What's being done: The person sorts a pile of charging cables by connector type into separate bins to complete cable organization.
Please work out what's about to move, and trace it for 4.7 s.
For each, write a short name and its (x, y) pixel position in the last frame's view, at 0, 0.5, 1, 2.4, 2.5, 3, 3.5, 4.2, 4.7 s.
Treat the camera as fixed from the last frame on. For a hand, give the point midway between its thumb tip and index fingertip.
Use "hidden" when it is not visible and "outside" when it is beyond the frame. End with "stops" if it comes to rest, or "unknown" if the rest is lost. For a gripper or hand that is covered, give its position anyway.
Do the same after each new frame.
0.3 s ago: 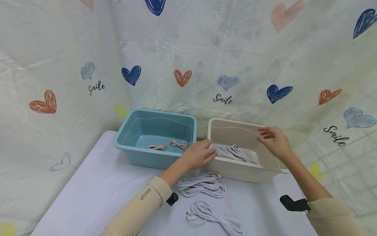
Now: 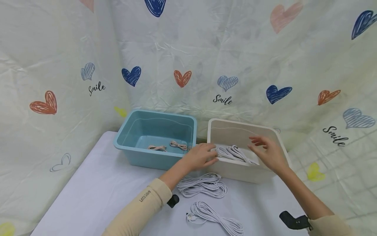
coiled white cable: (216, 218) (216, 218) (216, 218) (222, 210) (223, 209) (238, 198) (254, 184) (267, 156) (259, 139)
right hand: (255, 142) (239, 170) (223, 196) (223, 211) (226, 209) (240, 199) (256, 184) (271, 155) (263, 140)

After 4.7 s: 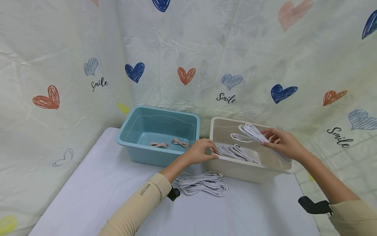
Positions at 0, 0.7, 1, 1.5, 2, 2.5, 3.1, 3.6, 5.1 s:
coiled white cable: (203, 177) (203, 177) (203, 177) (203, 177) (203, 177) (203, 177) (202, 180) (205, 184) (244, 169)
left hand: (223, 157) (223, 157) (224, 156) (220, 143) stops
right hand: (267, 139) (258, 134) (254, 139) (241, 157) (219, 179) (210, 179) (206, 181) (211, 185) (254, 173)

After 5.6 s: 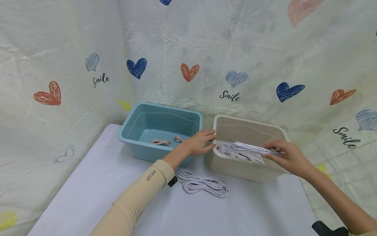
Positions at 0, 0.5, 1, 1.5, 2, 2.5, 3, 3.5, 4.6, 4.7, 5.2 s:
coiled white cable: (258, 149) (254, 135) (251, 125) hidden hidden hidden hidden hidden hidden hidden hidden
coiled white cable: (203, 181) (203, 181) (203, 181) (203, 181) (203, 181) (203, 181) (203, 181) (203, 181) (205, 181) (206, 182) (215, 185)
right hand: (268, 155) (264, 140) (260, 129) (260, 127) (253, 138) (243, 159) (227, 175) (218, 183) (217, 184) (218, 184) (229, 186)

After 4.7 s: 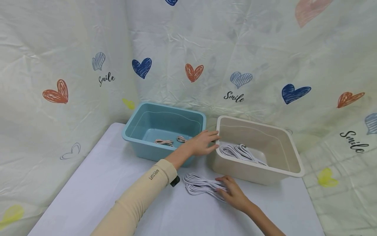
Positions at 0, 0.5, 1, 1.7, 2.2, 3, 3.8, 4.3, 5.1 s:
coiled white cable: (209, 183) (217, 186) (233, 182) (252, 167) (260, 144) (247, 142) hidden hidden hidden
right hand: (221, 185) (231, 188) (248, 185) (270, 171) (279, 148) (271, 127) (262, 139) (250, 156) (220, 182)

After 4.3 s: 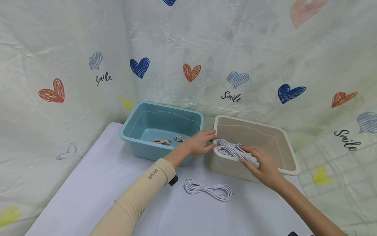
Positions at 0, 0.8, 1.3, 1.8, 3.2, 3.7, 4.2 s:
coiled white cable: (207, 189) (207, 189) (208, 189) (209, 190) (246, 170) (258, 148) (261, 136)
right hand: (247, 155) (218, 181) (210, 190) (212, 190) (253, 174) (265, 154) (267, 141)

